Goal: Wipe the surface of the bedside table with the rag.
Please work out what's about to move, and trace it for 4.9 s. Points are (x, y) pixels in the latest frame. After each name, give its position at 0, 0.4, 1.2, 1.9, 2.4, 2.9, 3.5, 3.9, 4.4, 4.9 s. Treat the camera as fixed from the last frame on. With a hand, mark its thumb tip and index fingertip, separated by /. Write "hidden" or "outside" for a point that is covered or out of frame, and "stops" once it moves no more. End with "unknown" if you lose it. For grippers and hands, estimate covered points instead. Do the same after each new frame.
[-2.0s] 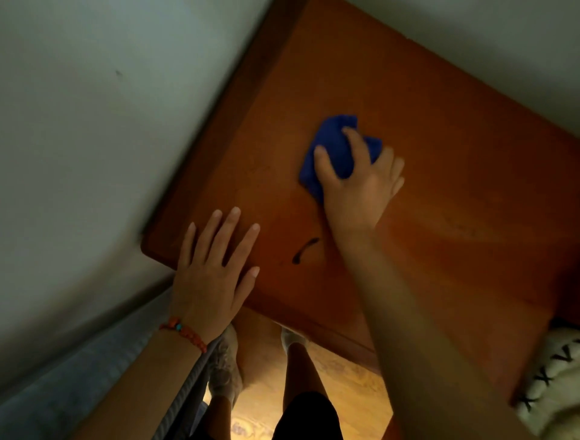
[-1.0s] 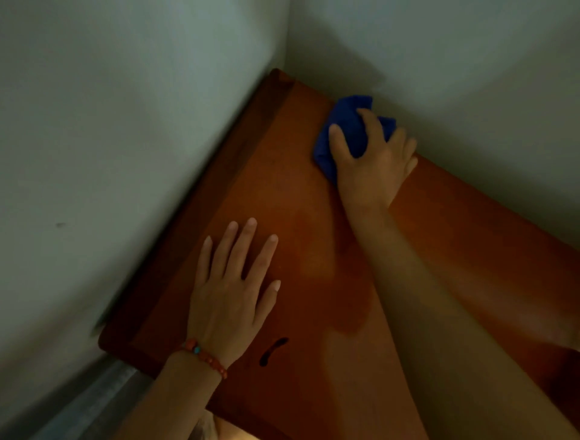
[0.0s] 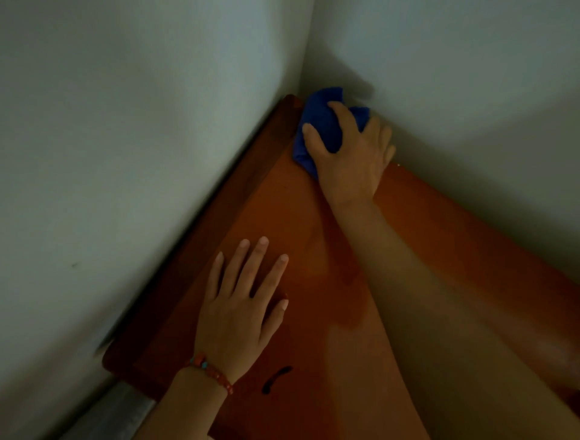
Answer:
blue rag: (326, 127) (301, 163) (259, 303) (239, 271) (198, 304) (146, 357) (222, 235) (244, 209) (238, 207) (278, 166)
left hand: (285, 291)/(281, 250) (244, 327)/(236, 284) (214, 381)/(201, 336) (189, 393)/(170, 348) (184, 411)/(157, 369) (163, 427)/(132, 401) (195, 393)/(154, 362) (222, 354)/(186, 321) (255, 316)/(225, 283) (257, 317)/(227, 281)
right hand: (308, 123)/(336, 98) (280, 161)/(305, 135) (235, 311)/(261, 276) (216, 276)/(248, 245) (171, 319)/(198, 276) (124, 383)/(137, 330) (194, 245)/(211, 205) (218, 217)/(237, 179) (218, 219)/(234, 180) (263, 170)/(276, 137)

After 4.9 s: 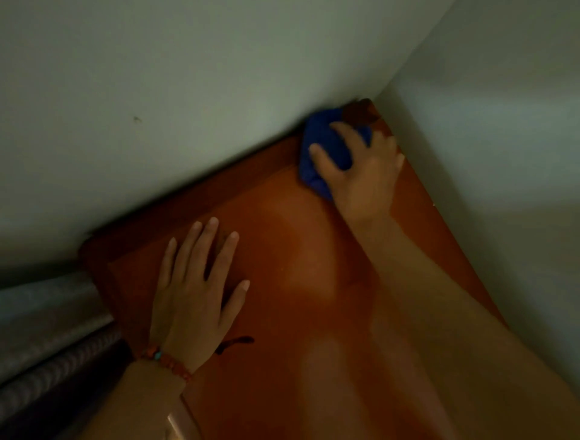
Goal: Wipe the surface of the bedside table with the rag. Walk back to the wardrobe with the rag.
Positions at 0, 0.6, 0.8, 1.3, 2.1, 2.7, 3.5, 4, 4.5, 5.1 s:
blue rag: (329, 149) (348, 161) (354, 174) (397, 316) hidden hidden hidden hidden hidden hidden
left hand: (244, 274)/(232, 229) (242, 279)/(230, 233) (231, 295)/(216, 252) outside/(95, 364) unknown
right hand: (317, 143)/(338, 124) (330, 162)/(361, 127) (334, 180)/(364, 137) (364, 353)/(398, 239) unknown

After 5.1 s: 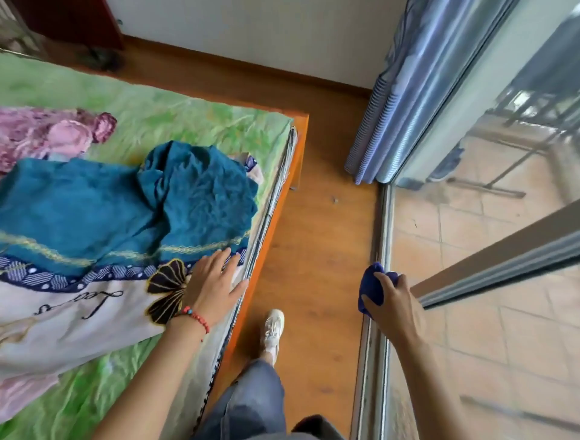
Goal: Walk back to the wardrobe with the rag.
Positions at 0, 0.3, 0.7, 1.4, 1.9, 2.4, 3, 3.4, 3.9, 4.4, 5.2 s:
blue rag: (373, 287) (367, 208) (382, 146) (380, 64) (359, 27) (328, 7) outside outside outside outside outside
left hand: (243, 282)/(232, 267) (268, 194)/(257, 191) (305, 130)/(295, 131) (324, 59)/(315, 65) (312, 31)/(303, 36) (288, 18)/(279, 27) (268, 12)/(258, 19) outside outside outside outside
right hand: (365, 294)/(376, 272) (359, 213)/(369, 198) (375, 150)/(384, 139) (375, 67)/(381, 61) (355, 28)/(360, 24) (326, 7)/(325, 3) outside outside outside outside outside

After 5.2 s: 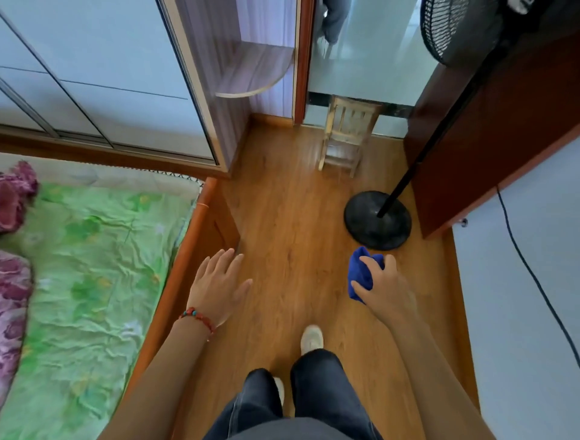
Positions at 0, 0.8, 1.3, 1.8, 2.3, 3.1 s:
blue rag: (362, 271) (336, 113) (302, 58) (282, 46) (272, 68) (248, 79)
left hand: (252, 274)/(243, 248) (259, 132)/(249, 124) (236, 70)/(228, 75) (233, 59)/(222, 67) (237, 69)/(228, 84) (229, 84)/(219, 85)
right hand: (356, 280)/(363, 257) (331, 117)/(335, 106) (298, 61)/(301, 51) (279, 49)/(279, 41) (270, 70)/(269, 64) (247, 79)/(246, 74)

